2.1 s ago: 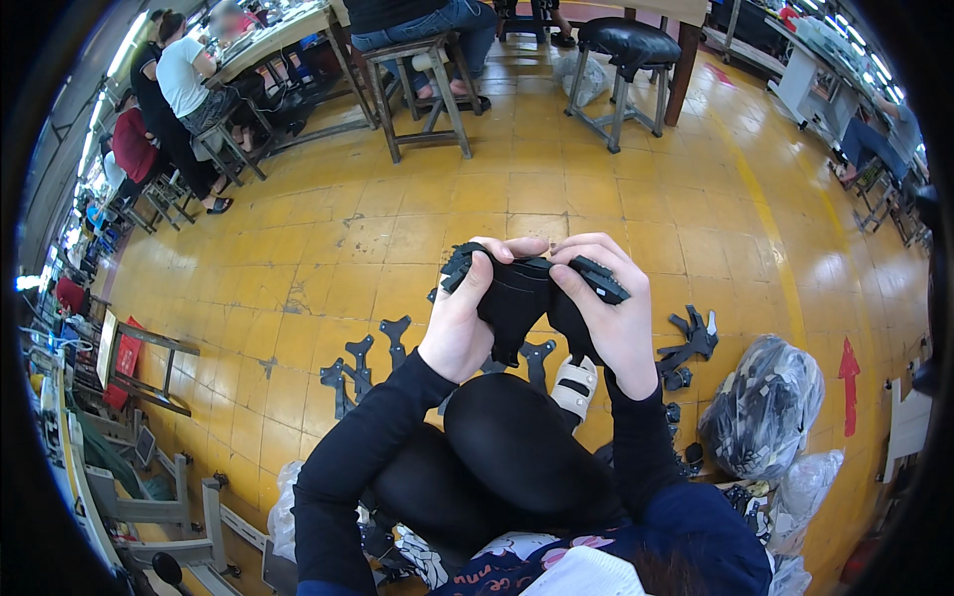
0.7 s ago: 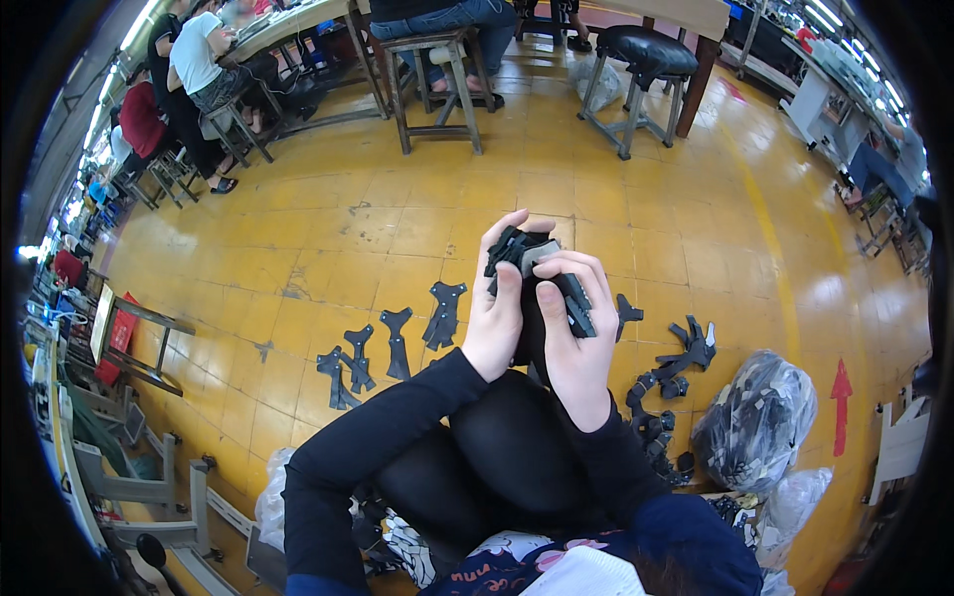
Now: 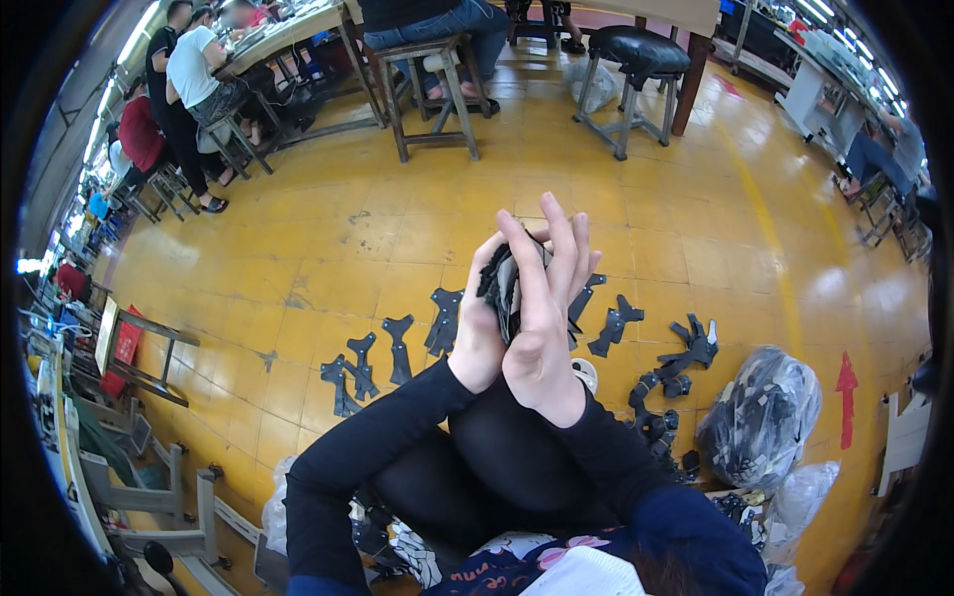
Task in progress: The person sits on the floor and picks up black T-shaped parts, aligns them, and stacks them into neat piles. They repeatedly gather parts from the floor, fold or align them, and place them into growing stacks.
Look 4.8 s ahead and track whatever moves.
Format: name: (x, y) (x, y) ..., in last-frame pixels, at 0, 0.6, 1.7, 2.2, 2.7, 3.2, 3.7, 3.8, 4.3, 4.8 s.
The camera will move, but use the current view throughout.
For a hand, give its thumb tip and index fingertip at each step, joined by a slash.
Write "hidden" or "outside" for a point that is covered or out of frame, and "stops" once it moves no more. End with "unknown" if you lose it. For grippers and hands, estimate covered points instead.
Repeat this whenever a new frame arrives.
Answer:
stack of black and grey T-shaped parts: (507, 286) (478, 285) (553, 300) (547, 284) (549, 290) (515, 279) (555, 291) stops
left hand: (510, 294)/(515, 230) (508, 278)/(458, 200) (561, 341)/(573, 290) (557, 321)/(565, 281) (540, 297)/(558, 282) (539, 295)/(544, 279) (548, 338)/(558, 281) (544, 344)/(558, 280) (550, 290)/(567, 273) (509, 248)/(550, 253)
right hand: (506, 316)/(518, 216) (501, 328)/(506, 272) (560, 309)/(577, 232) (559, 294)/(586, 246) (558, 312)/(575, 272) (607, 292)/(605, 276) (544, 307)/(576, 263) (537, 307)/(570, 263) (556, 309)/(582, 260) (566, 311)/(583, 267)

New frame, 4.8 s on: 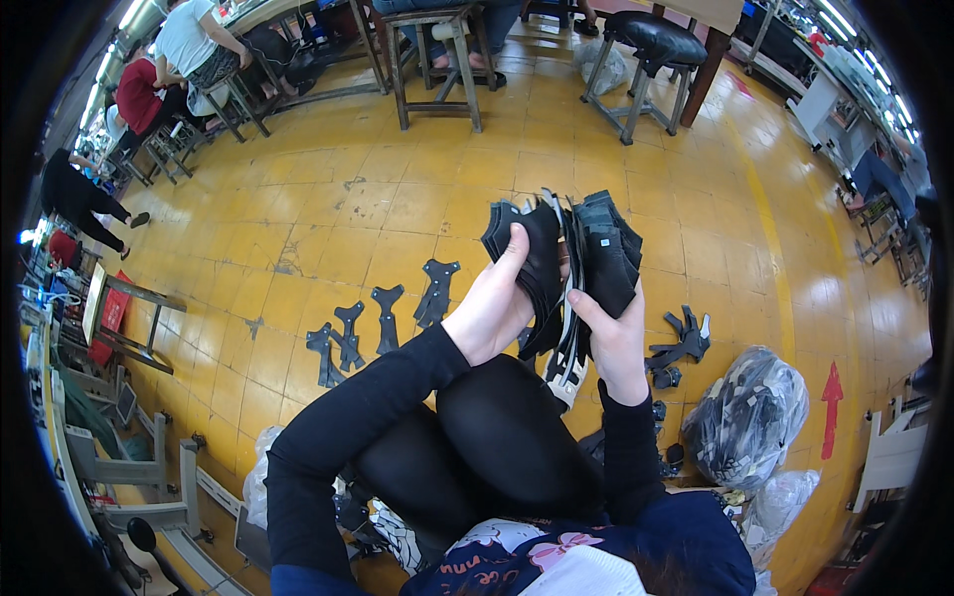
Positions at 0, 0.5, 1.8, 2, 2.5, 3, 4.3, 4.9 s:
stack of black and grey T-shaped parts: (566, 268) (551, 266) (553, 275) (498, 254) (536, 272) (549, 278) (526, 256) (541, 279)
left hand: (517, 223)/(559, 231) (560, 264)/(572, 247) (561, 277)/(572, 259) (549, 260)/(544, 252) (562, 314)/(569, 264) (574, 349)/(587, 261) (566, 284)/(569, 245) (560, 310)/(568, 255)
right hand: (572, 294)/(592, 249) (556, 297)/(577, 253) (564, 307)/(568, 279) (597, 276)/(600, 255) (541, 306)/(581, 228) (546, 339)/(546, 265) (563, 310)/(595, 218) (547, 301)/(555, 201)

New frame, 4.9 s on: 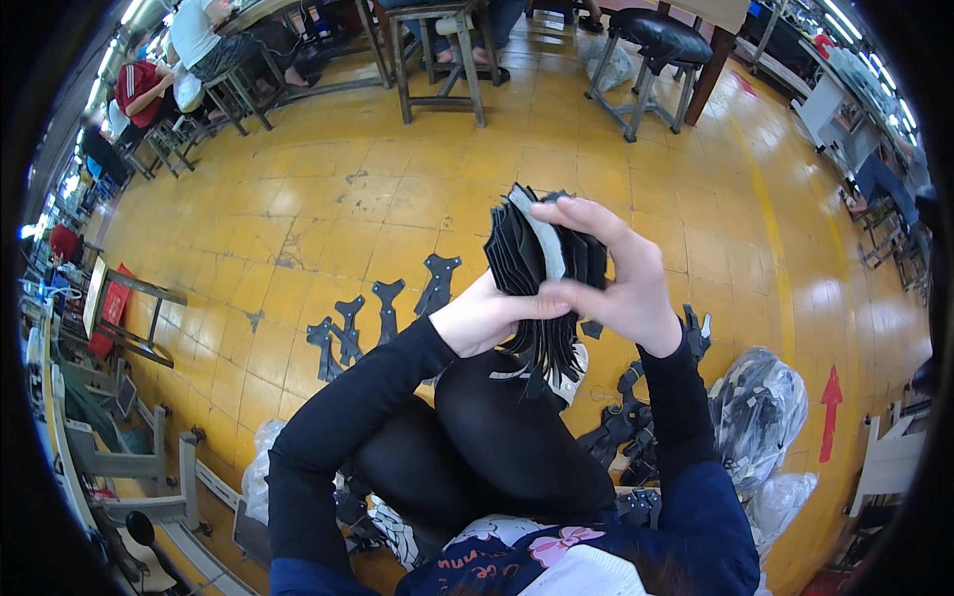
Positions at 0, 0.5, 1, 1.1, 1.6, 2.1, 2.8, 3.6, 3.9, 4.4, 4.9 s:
stack of black and grey T-shaped parts: (543, 276) (548, 277) (545, 269) (546, 267) (551, 268) (552, 253) (526, 253) (563, 293) (561, 282) (539, 257) (535, 257)
left hand: (561, 307)/(571, 252) (562, 307)/(577, 259) (583, 313)/(579, 260) (584, 316)/(580, 269) (567, 290)/(573, 255) (576, 292)/(572, 248) (571, 312)/(567, 237) (587, 344)/(596, 269) (587, 316)/(586, 283) (566, 307)/(571, 248) (564, 308)/(558, 257)
right hand: (548, 299)/(558, 198) (554, 303)/(547, 232) (569, 263)/(575, 221) (572, 259)/(576, 227) (587, 241)/(591, 230) (567, 236)/(583, 189) (544, 325)/(538, 252) (540, 327)/(531, 268) (544, 291)/(544, 223) (579, 283)/(602, 221) (572, 284)/(579, 250)

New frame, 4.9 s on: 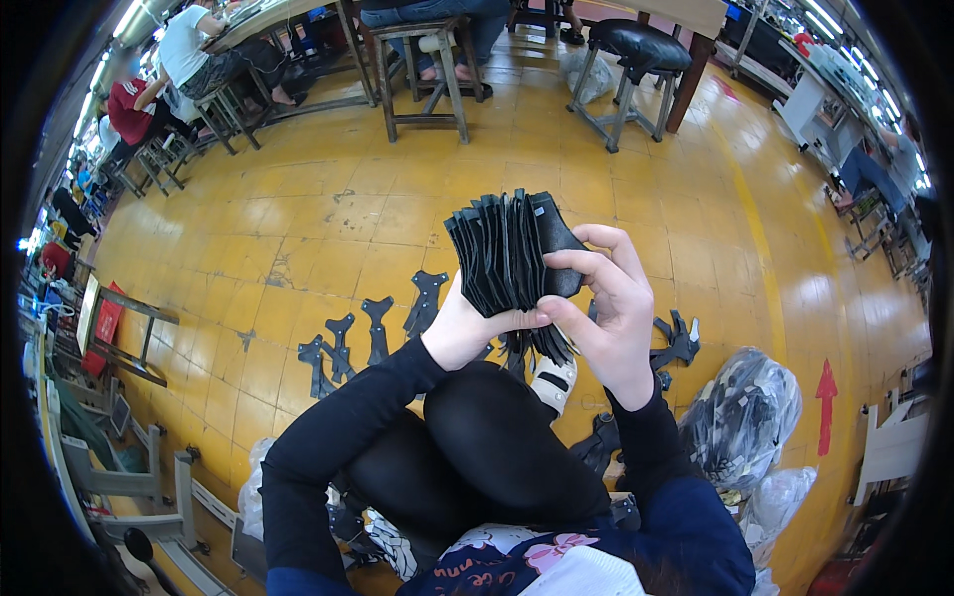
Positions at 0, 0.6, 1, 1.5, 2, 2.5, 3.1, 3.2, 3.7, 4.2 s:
stack of black and grey T-shaped parts: (514, 268) (522, 270) (521, 274) (526, 274) (529, 278) (536, 276) (546, 275) (545, 277) (514, 261) (505, 269)
left hand: (545, 317)/(538, 268) (552, 322)/(538, 278) (554, 322)/(545, 277) (559, 337)/(550, 284) (562, 328)/(552, 287) (567, 334)/(558, 285) (559, 321)/(549, 301) (562, 322)/(548, 301) (530, 308)/(530, 275) (504, 295)/(511, 293)
right hand: (550, 293)/(556, 260) (565, 283)/(564, 253) (542, 308)/(553, 273) (569, 290)/(572, 272) (549, 297)/(552, 263) (564, 293)/(562, 266) (559, 298)/(568, 276) (567, 294)/(571, 275) (516, 292)/(530, 246) (543, 294)/(567, 249)

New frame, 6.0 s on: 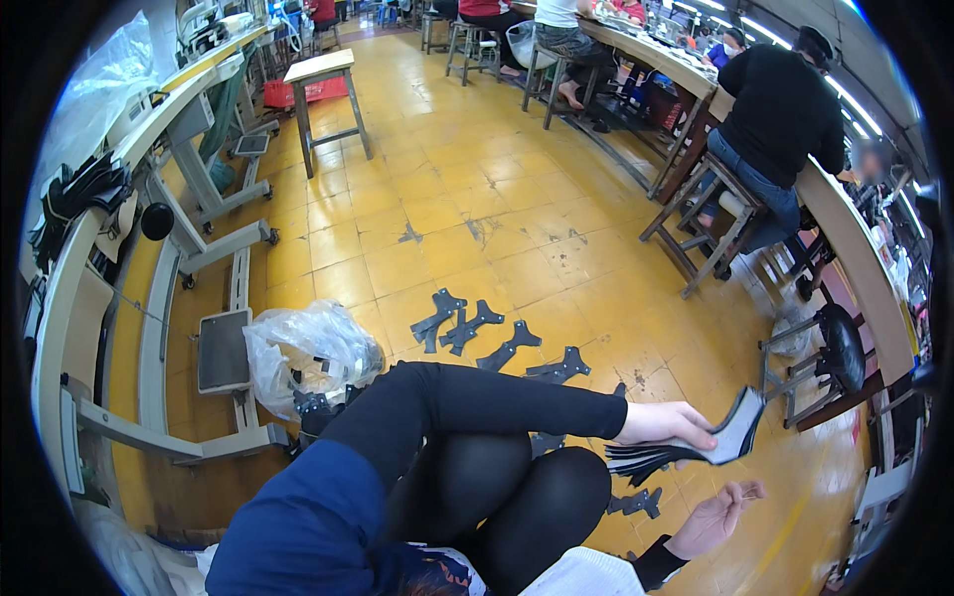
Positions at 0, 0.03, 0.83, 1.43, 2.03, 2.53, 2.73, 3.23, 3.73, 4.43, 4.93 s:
stack of black and grey T-shaped parts: (701, 443) (707, 444) (692, 416) (688, 473) (662, 420) (644, 475) (632, 526) stops
yellow rubber band: hidden hidden (695, 456) (699, 488) (647, 429) hidden hidden hidden hidden hidden hidden
left hand: (714, 443)/(711, 454) (714, 448)/(712, 458) (708, 423)/(694, 431) (666, 475)/(651, 470) (654, 414)/(651, 412) (612, 451)/(615, 446) (550, 447)/(547, 446) (506, 471)/(501, 470) (546, 477)/(543, 465) (546, 470)/(557, 459) (558, 474)/(558, 463)
right hand: (739, 507)/(755, 491) (744, 506)/(762, 486) (677, 535)/(682, 524) (724, 486)/(718, 431) (655, 464)/(652, 447) (631, 475)/(619, 475) (623, 529)/(617, 525) (615, 519)/(618, 520) (617, 501)/(624, 508) (554, 483)/(553, 484) (552, 480)/(547, 488)

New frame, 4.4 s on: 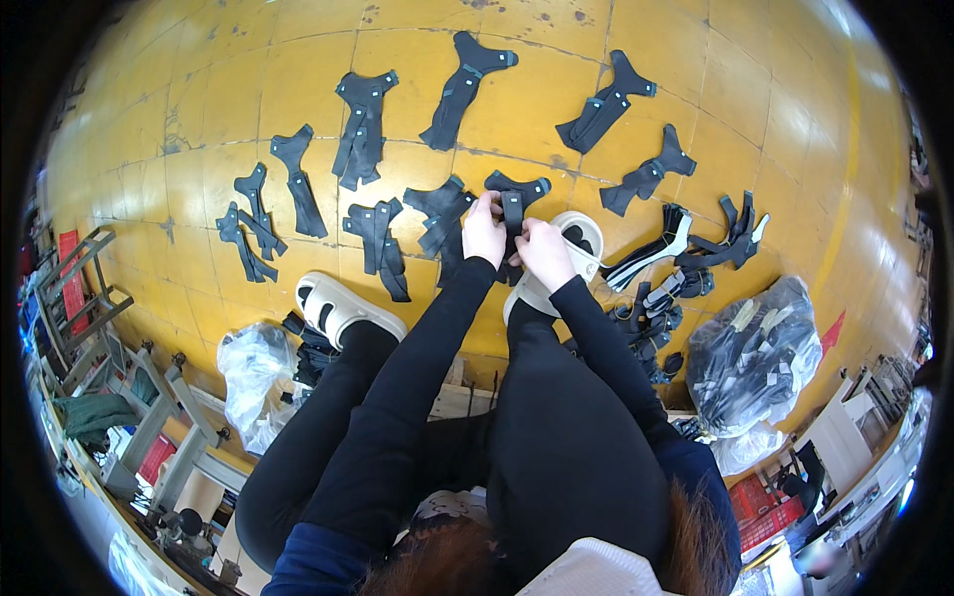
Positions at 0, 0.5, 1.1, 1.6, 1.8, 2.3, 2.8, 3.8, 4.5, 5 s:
bunch of black strips: (513, 218) (515, 213) (528, 211) (510, 221) (447, 232) (457, 213) (412, 214) (377, 234) (334, 242) (309, 194)
bunch of black strips: (596, 118) (596, 118) (596, 118) (594, 117) (598, 117) (620, 150) (588, 152) (555, 187) (566, 197) (565, 198)
left hand: (500, 225)/(498, 201) (518, 214)/(506, 198) (524, 230)/(519, 212) (517, 234)/(507, 237) (462, 232)/(449, 225) (455, 222)/(441, 211) (415, 209)/(426, 209) (389, 238)/(360, 229) (324, 225)/(322, 224) (326, 199)/(308, 206)
right hand: (521, 239)/(522, 239) (518, 232)/(523, 242) (583, 189)/(588, 194) (596, 112)/(628, 103) (592, 115)/(625, 103) (623, 145)/(616, 136) (581, 147)/(569, 132) (540, 180)/(537, 177) (557, 183)/(554, 180) (558, 183)/(556, 182)

